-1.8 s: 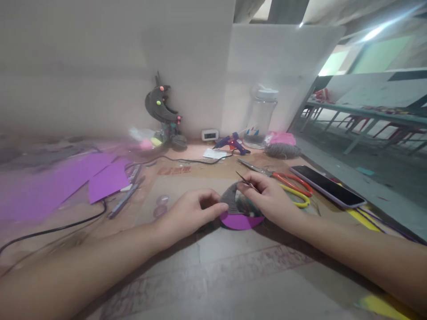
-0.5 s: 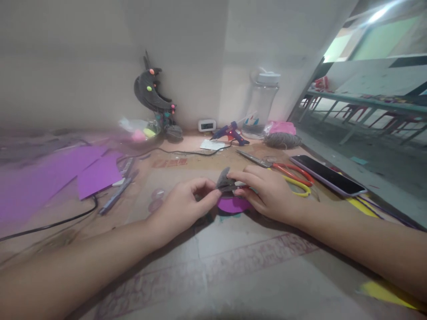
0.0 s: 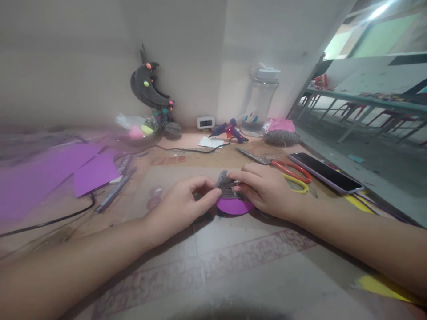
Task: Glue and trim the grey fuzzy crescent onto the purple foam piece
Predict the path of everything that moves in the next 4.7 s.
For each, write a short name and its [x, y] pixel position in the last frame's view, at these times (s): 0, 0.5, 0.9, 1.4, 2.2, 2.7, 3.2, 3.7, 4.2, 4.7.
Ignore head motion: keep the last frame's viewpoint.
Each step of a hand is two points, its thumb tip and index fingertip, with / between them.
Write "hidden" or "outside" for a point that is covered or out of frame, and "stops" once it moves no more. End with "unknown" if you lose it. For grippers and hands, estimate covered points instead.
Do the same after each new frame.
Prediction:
small dark thread snips: [232, 185] [232, 186] [235, 179] [243, 184] [243, 186] [243, 185] [244, 183] [235, 188] stops
left hand: [220, 192]/[218, 203] [221, 192]/[218, 202] [220, 189]/[214, 200] [222, 188]/[220, 199] [210, 176]/[211, 188] [218, 185]/[216, 196] [221, 192]/[219, 196] [217, 188]/[212, 196] [218, 191]/[214, 198] [218, 192]/[214, 200]
right hand: [236, 185]/[229, 180] [236, 185]/[229, 180] [236, 184]/[230, 175] [231, 186]/[239, 192] [232, 189]/[241, 196] [231, 188]/[239, 194] [231, 185]/[243, 192] [236, 192]/[231, 181] stops

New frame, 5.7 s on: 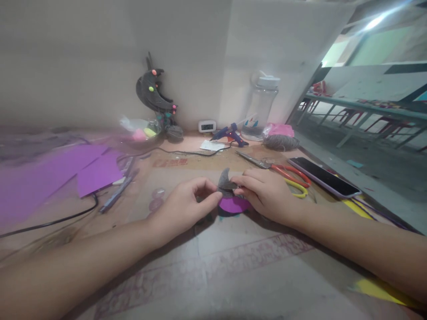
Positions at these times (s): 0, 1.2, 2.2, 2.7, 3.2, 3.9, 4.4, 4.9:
grey yarn crescent ornament with purple foam: [230, 194] [239, 203] [239, 204] [241, 205] [237, 202] [231, 196] stops
small dark thread snips: [233, 188] [249, 174] [248, 176] [245, 174] [246, 167] [236, 187] stops
left hand: [221, 195]/[217, 202] [230, 204]/[225, 208] [224, 203]/[221, 210] [228, 205]/[228, 204] [224, 196]/[225, 182] [220, 196]/[221, 181] [220, 197]/[224, 182] [220, 197]/[224, 183]
right hand: [236, 189]/[232, 185] [239, 176]/[243, 185] [238, 179]/[241, 186] [235, 177]/[239, 186] [246, 173]/[240, 172] [237, 191]/[233, 185] stops

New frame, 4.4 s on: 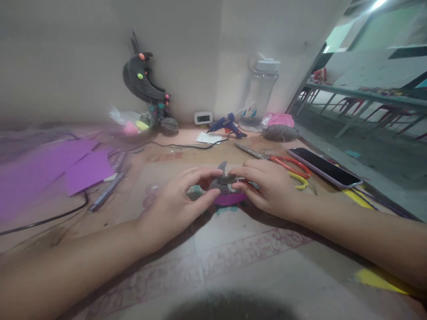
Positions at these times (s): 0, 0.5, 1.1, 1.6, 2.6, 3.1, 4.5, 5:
grey yarn crescent ornament with purple foam: [228, 189] [225, 189] [226, 189] [227, 188] [237, 196] [227, 195] [223, 201] [226, 191]
small dark thread snips: [233, 181] [232, 180] [232, 181] [233, 181] [246, 159] [244, 173] [246, 172] [248, 173]
left hand: [216, 191]/[220, 175] [216, 191]/[221, 176] [216, 191]/[222, 175] [217, 191]/[220, 169] [210, 183]/[215, 186] [212, 187]/[218, 172] [225, 197]/[221, 205] [223, 200]/[220, 202]
right hand: [234, 184]/[230, 177] [233, 185]/[229, 179] [233, 184]/[231, 178] [232, 187]/[229, 177] [235, 165]/[234, 166] [228, 179]/[236, 190] [231, 179]/[233, 185] [231, 178]/[241, 191]

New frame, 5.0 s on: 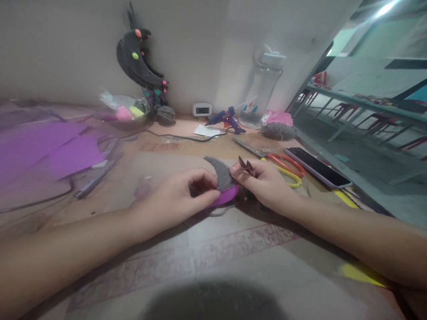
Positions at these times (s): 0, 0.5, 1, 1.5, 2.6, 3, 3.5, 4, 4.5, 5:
grey yarn crescent ornament with purple foam: [223, 184] [225, 183] [222, 186] [215, 188] [219, 187] stops
small dark thread snips: [246, 167] [241, 163] [240, 164] [228, 176] [231, 179] stops
right hand: [229, 172]/[238, 185] [227, 172]/[235, 183] [229, 169]/[229, 173] [233, 184]/[227, 167] [234, 186]/[228, 172] stops

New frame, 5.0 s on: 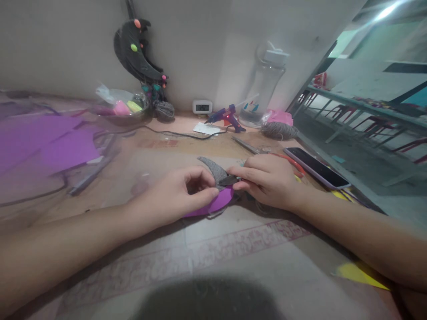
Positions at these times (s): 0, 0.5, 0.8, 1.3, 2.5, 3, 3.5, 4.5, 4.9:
grey yarn crescent ornament with purple foam: [219, 188] [219, 188] [219, 187] [220, 188] [220, 186] [220, 186] [219, 182] [221, 179] [217, 179]
small dark thread snips: [231, 180] [231, 181] [230, 181] [230, 182] [231, 181] [237, 179] [245, 173] [244, 165] [232, 186]
left hand: [221, 191]/[213, 196] [219, 192]/[212, 196] [218, 192]/[212, 196] [219, 193]/[212, 197] [217, 192]/[211, 196] [216, 190]/[211, 195] [216, 183]/[212, 186] [214, 185]/[212, 192] [211, 181]/[210, 188]
right hand: [234, 188]/[228, 174] [232, 189]/[227, 174] [232, 189]/[226, 176] [233, 190]/[226, 176] [232, 190]/[227, 175] [233, 187]/[228, 173] [231, 176]/[234, 183] [233, 169]/[234, 175] [234, 192]/[222, 169]

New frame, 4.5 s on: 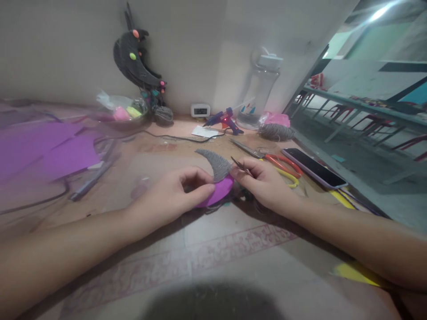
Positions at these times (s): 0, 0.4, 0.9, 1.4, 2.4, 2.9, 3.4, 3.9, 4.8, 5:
small dark thread snips: [241, 167] [229, 188] [226, 179] [225, 178] [229, 179] [227, 180] [243, 161] [239, 172] stops
right hand: [230, 172]/[232, 178] [230, 194]/[219, 172] [230, 181]/[223, 172] [229, 182]/[223, 172] [231, 184]/[224, 173] [230, 182]/[223, 173] [233, 169]/[234, 158] [227, 177]/[231, 186] stops

